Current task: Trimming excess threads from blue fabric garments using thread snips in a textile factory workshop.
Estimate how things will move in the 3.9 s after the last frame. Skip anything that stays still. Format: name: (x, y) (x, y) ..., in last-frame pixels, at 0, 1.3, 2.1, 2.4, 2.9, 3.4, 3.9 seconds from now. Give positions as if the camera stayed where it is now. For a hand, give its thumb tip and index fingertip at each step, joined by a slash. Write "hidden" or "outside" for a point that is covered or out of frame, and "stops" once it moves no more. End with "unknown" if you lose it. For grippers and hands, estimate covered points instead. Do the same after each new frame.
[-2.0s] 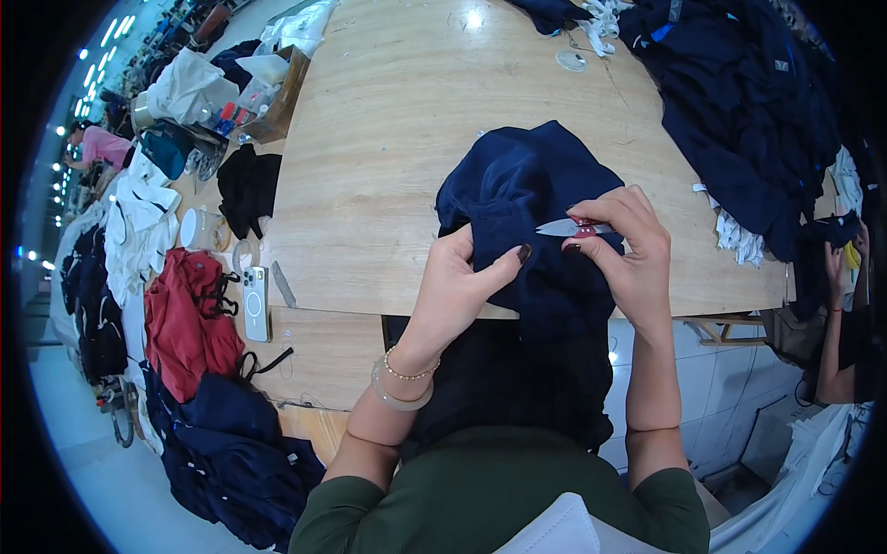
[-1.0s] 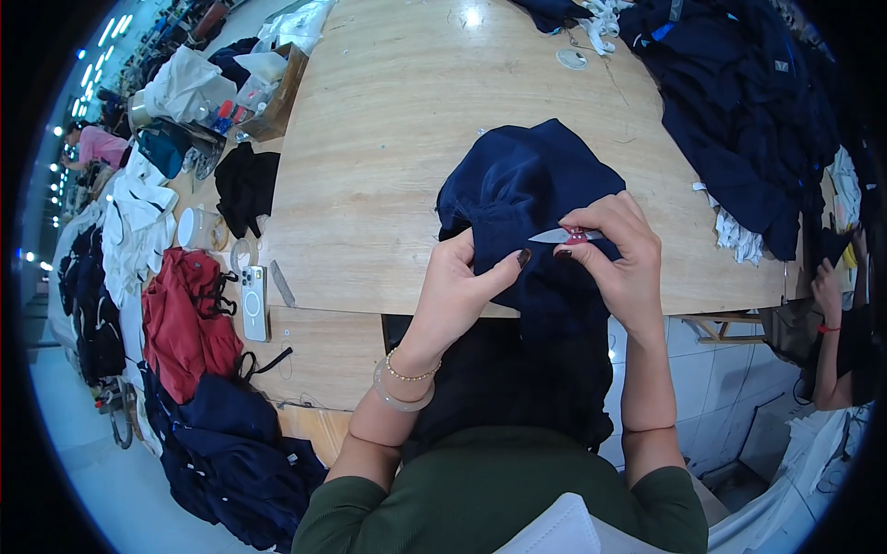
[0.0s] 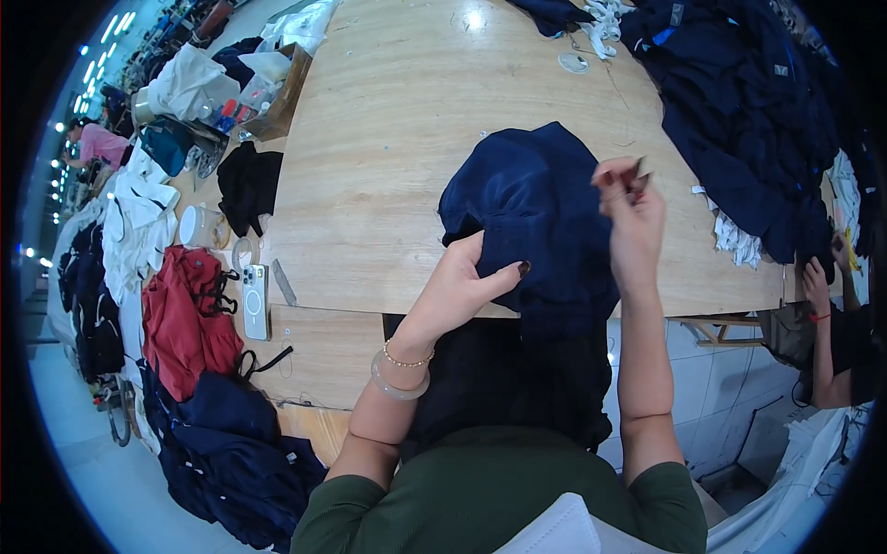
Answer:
navy blue garment: (534, 219) (481, 225) stops
red-handled thread snips: (635, 180) (635, 227) (571, 264) (569, 261) (568, 261) (570, 254) (583, 241)
left hand: (524, 269)/(526, 255) (527, 213)/(516, 234) (532, 211)/(509, 248) (528, 208)/(505, 250) (524, 203)/(508, 246) (532, 207)/(501, 246) (526, 199)/(502, 242)
right hand: (612, 169)/(604, 177) (624, 239)/(625, 233) (559, 268)/(573, 273) (555, 265)/(564, 270) (552, 261)/(560, 270) (559, 254)/(562, 259) (560, 252)/(562, 245)

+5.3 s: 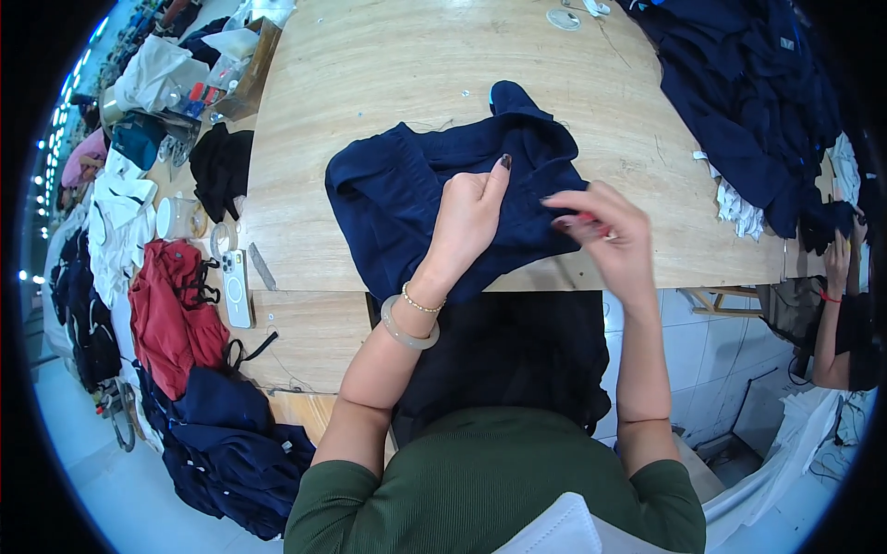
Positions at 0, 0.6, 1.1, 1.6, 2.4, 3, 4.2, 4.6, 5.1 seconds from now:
red-handled thread snips: (582, 226) (550, 253) (619, 224) (567, 249) (562, 239) (551, 222) (560, 248) (552, 229) (555, 218)
left hand: (502, 162)/(488, 208) (504, 161)/(496, 209) (509, 160)/(492, 209) (502, 152)/(492, 206) (499, 153)/(489, 209) (496, 169)/(502, 188) (510, 204)/(505, 208) (504, 211)/(494, 195) (532, 227)/(529, 220)
right hand: (565, 224)/(560, 210) (546, 232)/(537, 213) (585, 216)/(587, 217) (561, 259)/(554, 269) (555, 248)/(551, 260) (550, 230)/(544, 242) (552, 258)/(550, 268) (550, 237)/(544, 247) (554, 226)/(552, 234)

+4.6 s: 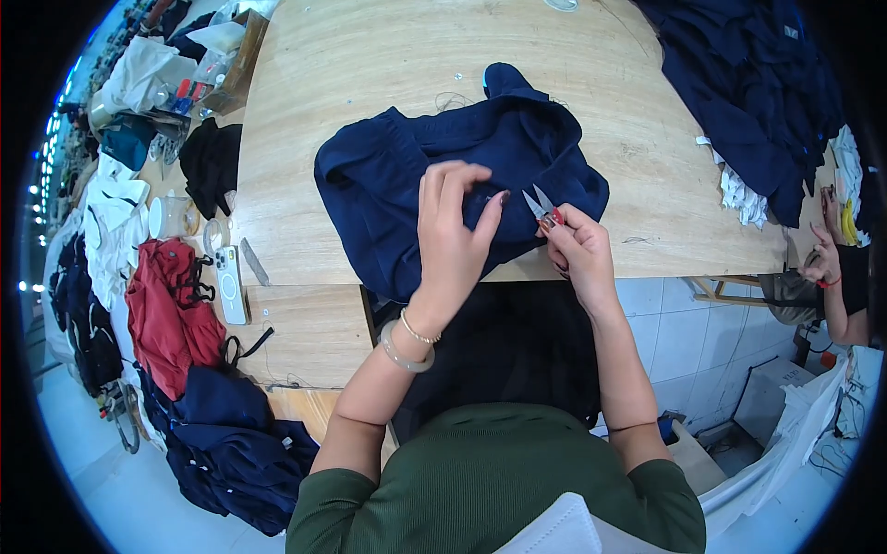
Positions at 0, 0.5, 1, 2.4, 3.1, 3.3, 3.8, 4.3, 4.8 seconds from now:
red-handled thread snips: (549, 216) (552, 205) (611, 166) (573, 177) (590, 206) (588, 209) (583, 203) (582, 201) (576, 184)
left hand: (498, 199)/(487, 182) (528, 214)/(525, 207) (489, 167)/(492, 167) (466, 158)/(470, 151) (528, 198)/(530, 164) (526, 189)/(522, 154) (527, 191)/(522, 156) (528, 193)/(526, 157) (529, 198)/(527, 163)
right hand: (547, 224)/(541, 235) (551, 213)/(549, 221) (610, 172)/(610, 158) (581, 188)/(590, 169) (592, 208)/(594, 220) (587, 212)/(598, 224) (584, 208)/(597, 221) (583, 205)/(595, 217) (588, 185)/(584, 202)

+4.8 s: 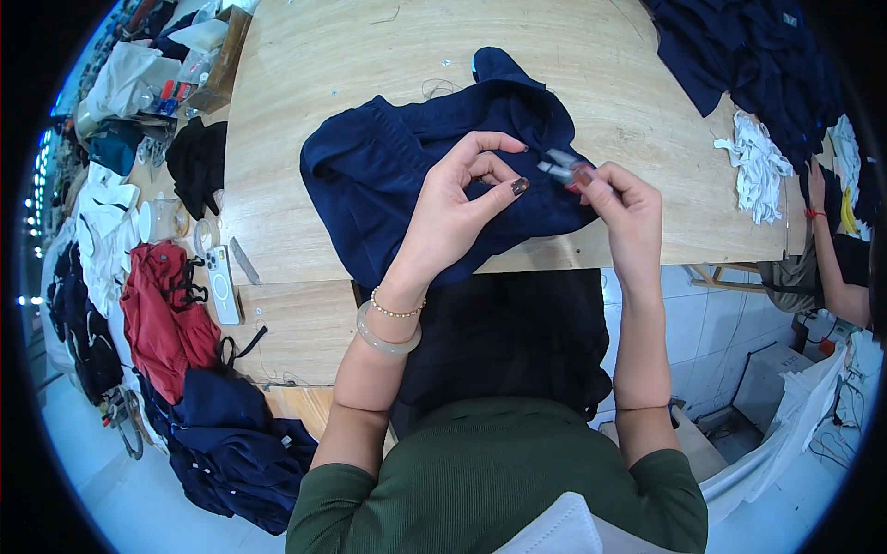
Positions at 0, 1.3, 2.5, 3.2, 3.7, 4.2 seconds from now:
red-handled thread snips: (572, 172) (575, 182) (563, 206) (563, 206) (560, 204) (556, 201)
left hand: (524, 187)/(521, 150) (515, 174)/(511, 139) (516, 170)/(509, 137) stops
right hand: (585, 172)/(581, 190) (579, 187)/(588, 200) (567, 216)/(563, 233) (565, 213)/(561, 231) (564, 213)/(562, 230) (560, 210)/(556, 221)

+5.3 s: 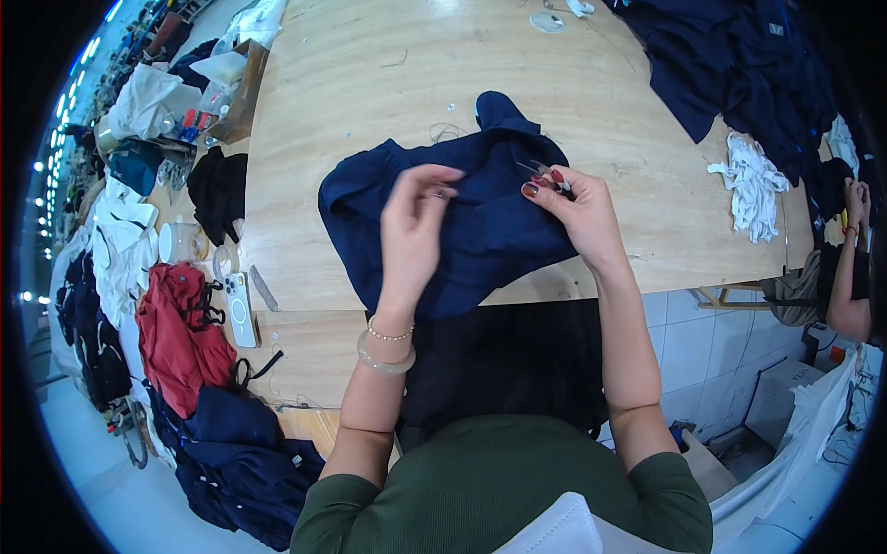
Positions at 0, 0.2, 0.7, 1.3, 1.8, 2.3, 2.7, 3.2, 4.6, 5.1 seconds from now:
red-handled thread snips: (552, 177) (550, 179) (558, 179) (572, 207) (562, 210) (551, 204) (550, 194) (585, 177) (546, 208) (544, 174)
left hand: (440, 185)/(449, 176) (432, 199)/(432, 189) (490, 233)/(487, 209) (503, 216)/(506, 178) (502, 217)/(505, 181) (500, 212)/(482, 195) (497, 203)/(478, 188) (490, 192)/(475, 180) (496, 195)/(488, 185) (504, 196)/(501, 184)
right hand: (527, 191)/(525, 188) (528, 192)/(524, 188) (535, 191)/(532, 188) (572, 209)/(590, 221) (558, 214)/(579, 221) (546, 208)/(556, 215) (547, 196)/(550, 204) (588, 182)/(583, 182) (534, 199)/(528, 183) (529, 178)/(528, 178)

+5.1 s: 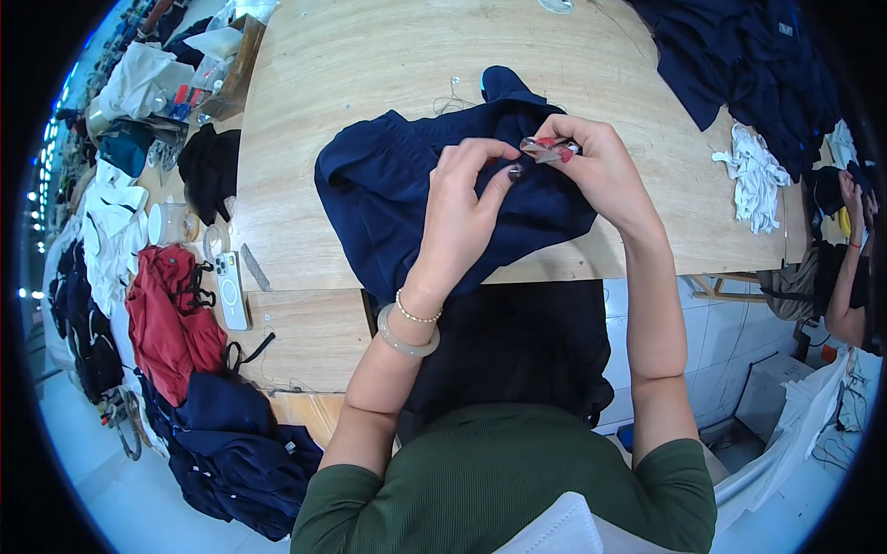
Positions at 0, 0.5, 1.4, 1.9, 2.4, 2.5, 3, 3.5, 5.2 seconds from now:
red-handled thread snips: (553, 150) (572, 102) (562, 158) (560, 158) (555, 158) (570, 150) (611, 193) (572, 200) (569, 171)
left hand: (511, 171)/(508, 158) (504, 160)/(506, 154) (504, 155)/(506, 148) (503, 154)/(506, 149) (498, 149)/(501, 145) (465, 138)/(476, 130) (519, 213)/(530, 192) (516, 196)/(513, 156) (499, 194)/(502, 159)
right hand: (538, 153)/(536, 153) (570, 120)/(567, 123) (567, 172)/(576, 147) (568, 169)/(576, 148) (562, 172)/(568, 151) (586, 165)/(588, 142) (613, 203)/(616, 182) (575, 210)/(578, 188) (575, 176)/(551, 159)

